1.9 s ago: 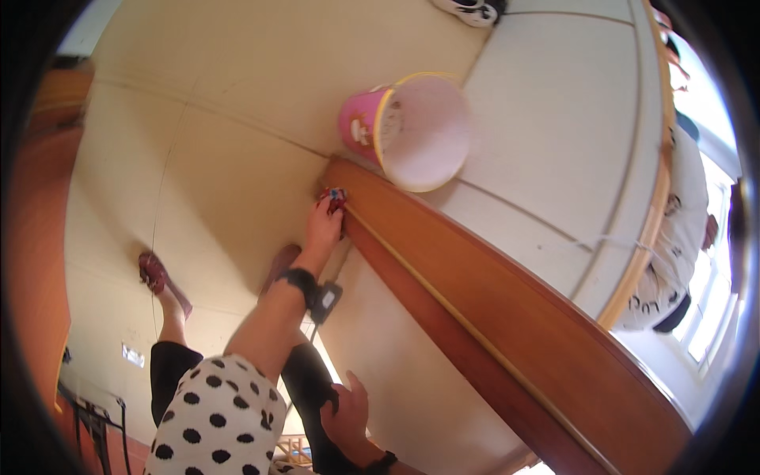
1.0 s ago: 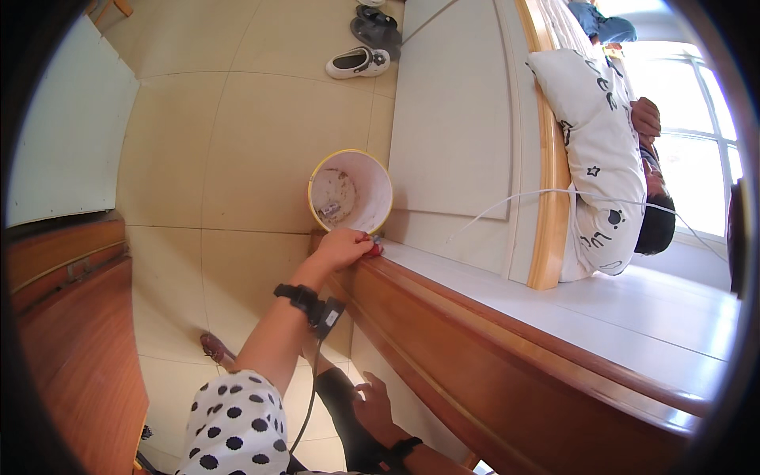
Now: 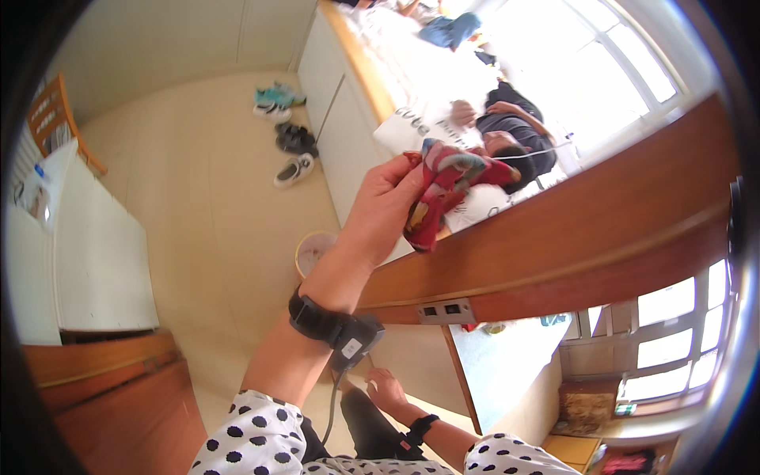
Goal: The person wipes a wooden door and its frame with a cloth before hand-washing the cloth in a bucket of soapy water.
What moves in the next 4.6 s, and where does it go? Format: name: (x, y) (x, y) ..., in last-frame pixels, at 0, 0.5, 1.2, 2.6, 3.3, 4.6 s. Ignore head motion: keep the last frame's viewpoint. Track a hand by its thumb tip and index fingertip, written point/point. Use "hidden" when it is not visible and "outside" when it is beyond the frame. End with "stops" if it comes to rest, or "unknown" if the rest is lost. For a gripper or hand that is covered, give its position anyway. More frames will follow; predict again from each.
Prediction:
red patterned cloth: (449, 184) (366, 267) (598, 160) (490, 225) (635, 203) (369, 289)
left hand: (426, 151)/(447, 162) (371, 265)/(370, 262) (609, 153)/(610, 129) (472, 243)/(498, 230) (617, 267)/(644, 240) (362, 300)/(370, 294)
right hand: (369, 385)/(368, 382) (401, 392)/(399, 388) (495, 348)/(530, 322) (546, 338)/(578, 339) (545, 337)/(568, 341) (618, 394)/(645, 383)

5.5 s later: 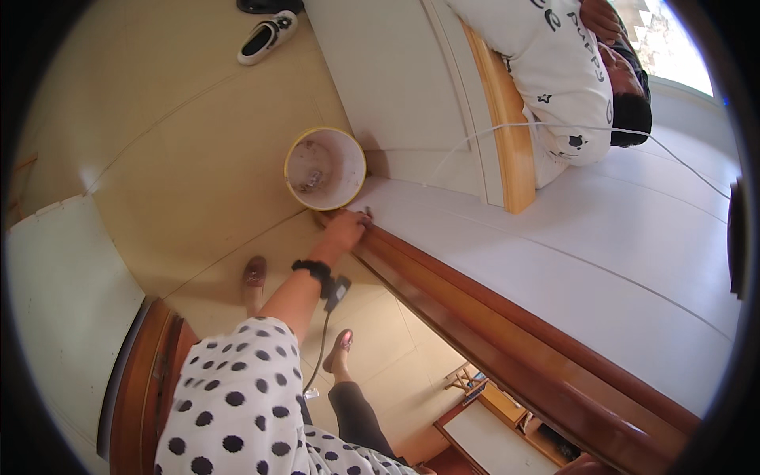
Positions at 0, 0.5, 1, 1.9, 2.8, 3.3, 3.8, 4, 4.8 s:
red patterned cloth: (365, 217) (613, 404) (685, 400) hidden hidden hidden hidden hidden hidden
left hand: (360, 228)/(367, 220) (590, 411)/(629, 402) (691, 402)/(700, 373) unknown
right hand: (627, 452)/(644, 449) (600, 412)/(621, 409) (558, 403)/(562, 399) (608, 385)/(603, 379) unknown

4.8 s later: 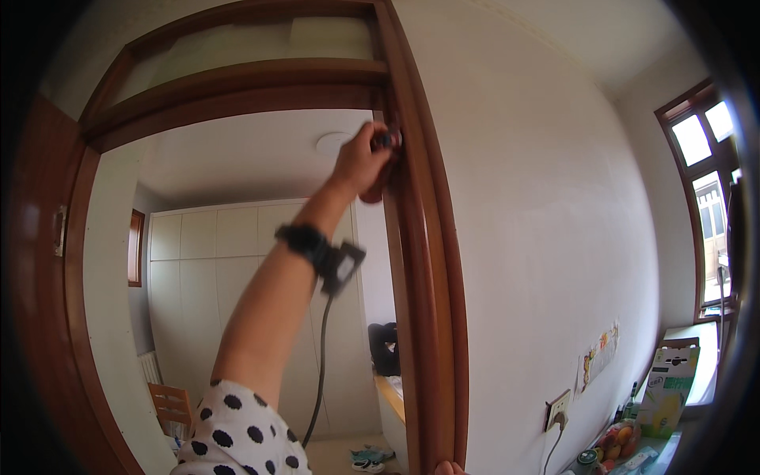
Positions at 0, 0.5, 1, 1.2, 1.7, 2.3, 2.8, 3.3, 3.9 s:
red patterned cloth: (382, 160) (424, 287) (445, 354) outside (455, 424) (447, 440) outside outside hidden
left hand: (391, 150)/(384, 133) (411, 298)/(420, 268) (428, 367)/(426, 336) outside (447, 438)/(455, 416) (435, 460)/(450, 437) outside outside unknown

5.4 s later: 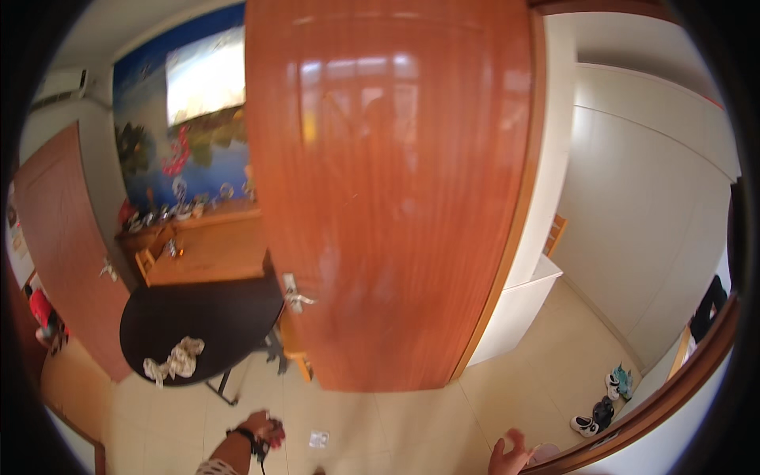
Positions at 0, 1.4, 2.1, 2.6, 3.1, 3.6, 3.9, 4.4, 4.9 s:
red patterned cloth: (273, 433) (297, 348) (308, 400) (268, 448) (277, 416) (307, 404) (259, 417) (214, 423) (220, 423)
reddish-brown wooden door: (386, 202) (364, 273) (358, 294) (368, 314) (401, 329) (427, 353) (418, 373) (446, 324) (482, 270)
left hand: (279, 420)/(283, 422) (297, 340)/(305, 318) (306, 393)/(320, 364) (265, 447)/(276, 437) (273, 417)/(282, 410) (305, 408)/(306, 405) (257, 415)/(261, 415) (217, 419)/(219, 420) (223, 418)/(224, 418)
right hand: (497, 443)/(511, 432) (339, 461)/(340, 461) outside outside (346, 436)/(358, 415) (339, 444)/(364, 421) (335, 446)/(370, 428) (357, 446)/(386, 431) (359, 418)/(378, 423)

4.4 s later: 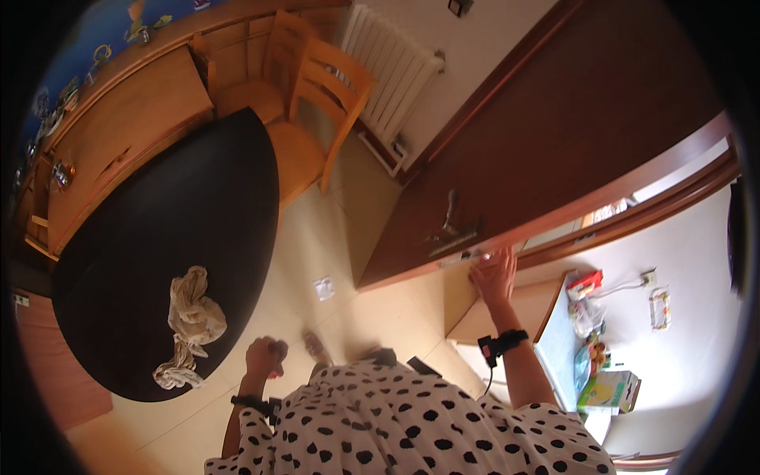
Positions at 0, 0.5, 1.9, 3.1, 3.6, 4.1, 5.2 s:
red patterned cloth: (277, 355) (278, 349) hidden (292, 403) (281, 454) hidden (154, 369)
reddish-brown wooden door: (540, 148) (579, 121) (587, 100) (675, 344) stops
left hand: (278, 347)/(276, 347) (277, 340)/(275, 339) (290, 346)/(286, 346) (298, 403)/(292, 406) (288, 453)/(285, 459) (235, 446)/(239, 451) (151, 380)/(142, 372)
right hand: (473, 270)/(503, 245) (470, 242)/(484, 241) (444, 285)/(453, 273) (597, 425)/(660, 379) outside (208, 363)/(181, 336) (266, 351)/(238, 325)

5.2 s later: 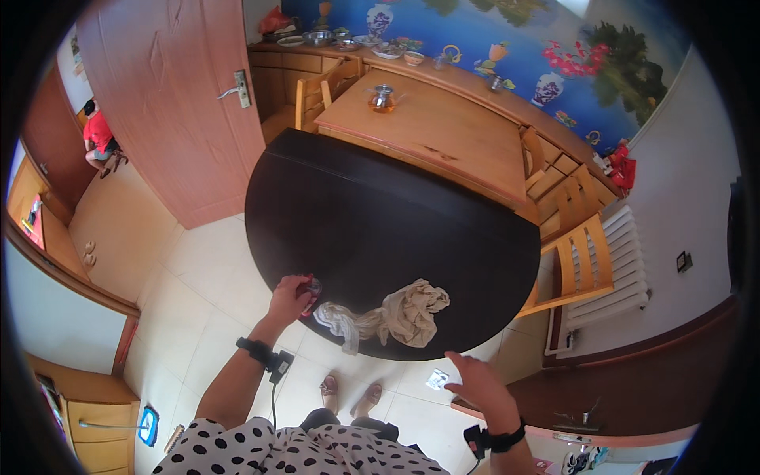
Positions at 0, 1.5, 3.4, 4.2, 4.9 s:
red patterned cloth: (309, 292) (345, 376) (345, 376) hidden hidden
beige cloth: (410, 313) (592, 471) (669, 408) (693, 386) hidden
reddish-brown wooden door: (617, 392) (617, 392) (723, 217) (729, 204) (724, 205)
left hand: (309, 298)/(309, 286) (605, 444)/(610, 435) (691, 371)/(693, 365) (695, 372)/(694, 371) unknown
right hand: (449, 390)/(451, 359) outside/(547, 472) (560, 413)/(565, 404) (573, 403)/(577, 394) (585, 398)/(588, 390)

